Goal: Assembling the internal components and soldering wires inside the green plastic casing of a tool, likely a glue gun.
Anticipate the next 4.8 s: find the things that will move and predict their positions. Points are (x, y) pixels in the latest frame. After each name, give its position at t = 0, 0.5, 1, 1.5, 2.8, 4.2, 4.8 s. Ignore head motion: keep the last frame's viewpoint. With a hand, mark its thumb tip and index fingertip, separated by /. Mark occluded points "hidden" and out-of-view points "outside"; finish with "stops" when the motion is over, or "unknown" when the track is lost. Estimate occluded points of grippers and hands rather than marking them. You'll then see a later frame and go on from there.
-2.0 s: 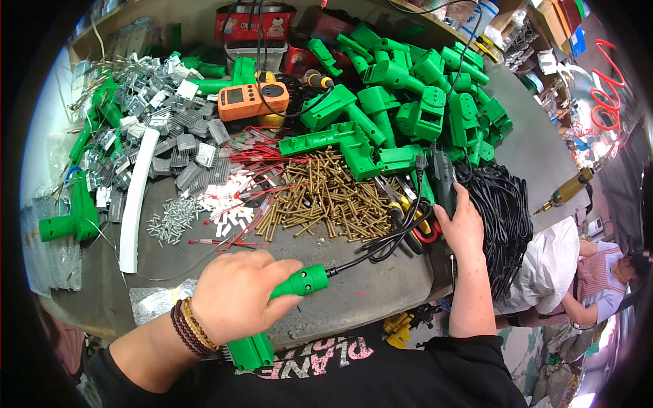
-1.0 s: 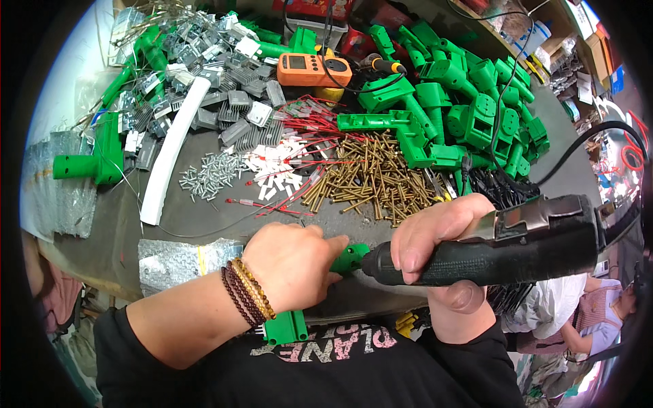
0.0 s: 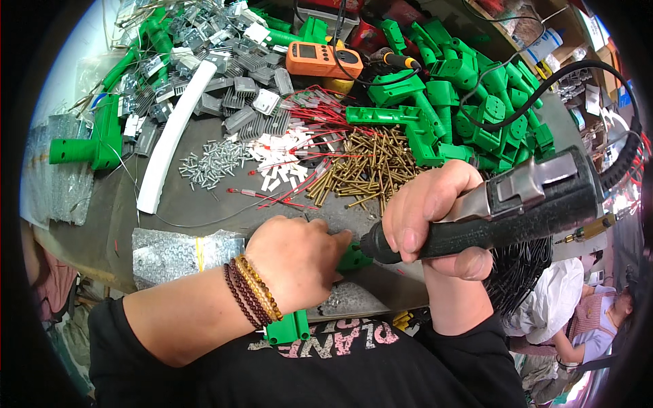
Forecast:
green corded tool with bubble-wrapped plate: (290, 301) (310, 287) (324, 278) (331, 277) (302, 294) (305, 290) (296, 286)
black electric screwdriver: (490, 214) (504, 278) (449, 321) (439, 364) (333, 193) (412, 179) (443, 268)
left hand: (332, 279)/(341, 243) (339, 247)/(341, 222) (348, 236)/(335, 214) (344, 229)/(338, 218) (288, 268)/(283, 250) (273, 303)/(280, 254) (262, 299)/(280, 250)
right hand: (471, 281)/(435, 201) (499, 351)/(500, 301) outside/(388, 351) outside (253, 294)/(265, 234) (430, 246)/(356, 154) (486, 270)/(479, 239)

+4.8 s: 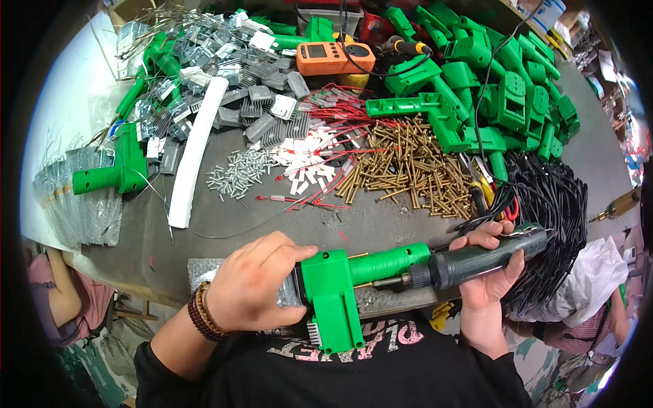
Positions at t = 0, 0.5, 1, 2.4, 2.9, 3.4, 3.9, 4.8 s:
black electric screwdriver: (480, 259) (477, 265) (462, 271) (482, 252) (465, 238) (465, 234) stops
left hand: (299, 302)/(313, 254) (297, 305)/(311, 255) (301, 304)/(316, 252) (302, 307)/(319, 248) (304, 306)/(320, 244) (306, 304)/(324, 240) (302, 307)/(308, 247) (289, 316)/(299, 257)
right hand: (522, 259)/(514, 227) (516, 266)/(511, 234) (500, 288)/(497, 251) (527, 262)/(527, 228) (509, 238)/(499, 211) unknown

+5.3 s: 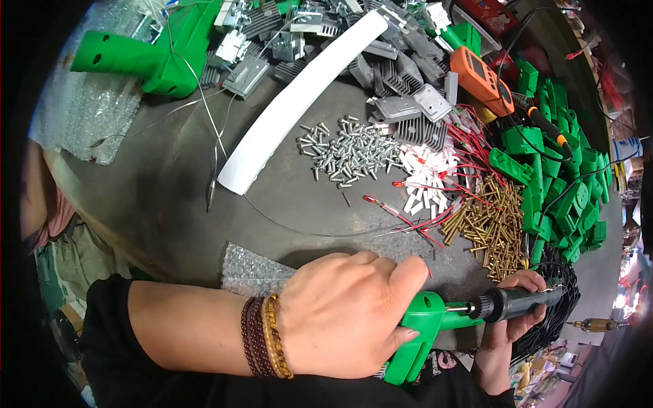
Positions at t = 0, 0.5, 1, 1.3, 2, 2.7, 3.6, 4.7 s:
green corded tool with bubble-wrapped plate: (420, 324) (421, 319) (407, 321) (401, 312) (342, 315) (162, 308) hidden hidden
black electric screwdriver: (513, 303) (508, 303) (534, 323) (580, 279) hidden hidden hidden (566, 271)
left hand: (402, 329)/(403, 285) (407, 330)/(403, 288) (388, 327)/(391, 268) (346, 337)/(380, 269) (264, 377)/(260, 316) (84, 285)/(90, 294) (198, 318)/(191, 297) (342, 343)/(366, 306)
right hand: (542, 314)/(547, 286) (539, 310)/(544, 283) (560, 351)/(575, 323) (587, 279)/(608, 270) (552, 274)/(556, 256) (323, 354)/(292, 330) (578, 381)/(591, 366) (515, 161)/(509, 157)

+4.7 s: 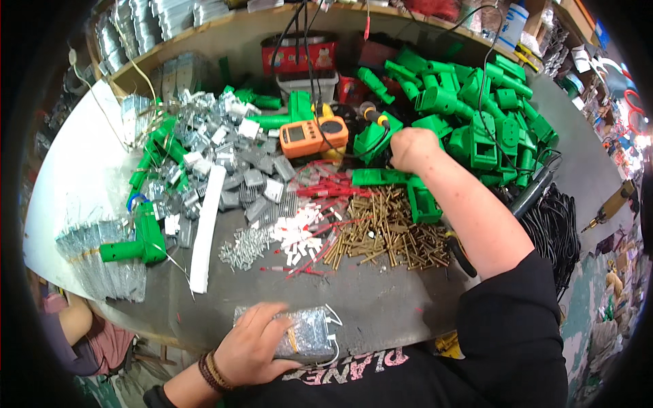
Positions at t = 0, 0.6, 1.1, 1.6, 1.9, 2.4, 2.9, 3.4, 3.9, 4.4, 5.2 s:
bubble-wrapped heating plate with white wires: (291, 333) (279, 331) (274, 325) (268, 327) (274, 323) (274, 325) (278, 327) (274, 320) (287, 343) (287, 343) hidden
black plastic spacer: hidden hidden hidden hidden (341, 312) (333, 327) (332, 328) (330, 329) (330, 329) (330, 329) hidden
green plastic casing half: (374, 85) (374, 85) (374, 85) (374, 85) (374, 85) (374, 85) (377, 81) (404, 116) (274, 286) (306, 293) (291, 305)
long brass screw: hidden hidden hidden hidden hidden hidden hidden hidden hidden (405, 262) (310, 328)
long brass screw: hidden hidden hidden hidden hidden hidden hidden hidden hidden (408, 264) (315, 329)
left hand: (296, 360)/(294, 330) (328, 348)/(334, 330) (346, 327)/(337, 319) (340, 307)/(334, 309) (340, 329)/(330, 290) (345, 340)/(333, 306) (339, 347)/(339, 308) (333, 351)/(327, 289) (249, 352)/(245, 302) (275, 337)/(261, 310) (251, 338)/(242, 306)
right hand: (402, 156)/(400, 155) (393, 157)/(394, 152) (385, 162)/(397, 154) (392, 225)/(398, 211) (352, 327)/(353, 314) (356, 329)/(370, 321) (372, 83)/(375, 67) (471, 168)/(495, 112) (392, 260)/(407, 257) (411, 276)/(413, 264) (349, 329)/(326, 326)

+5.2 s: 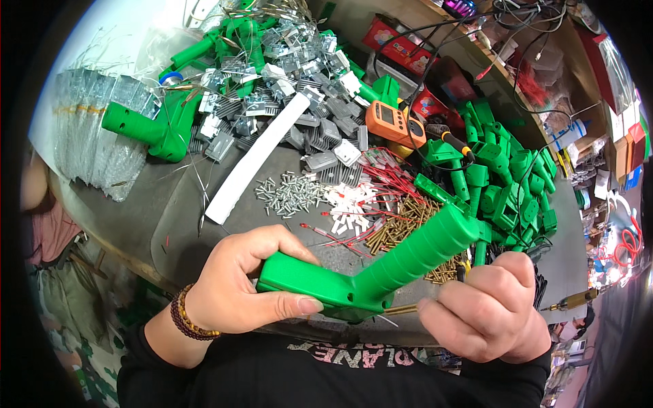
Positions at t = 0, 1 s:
long brass screw: (405, 311) (383, 333)
left hand: (315, 308)/(307, 265) (339, 318)/(335, 275)
right hand: (440, 316)/(433, 309) (437, 331)/(416, 332)

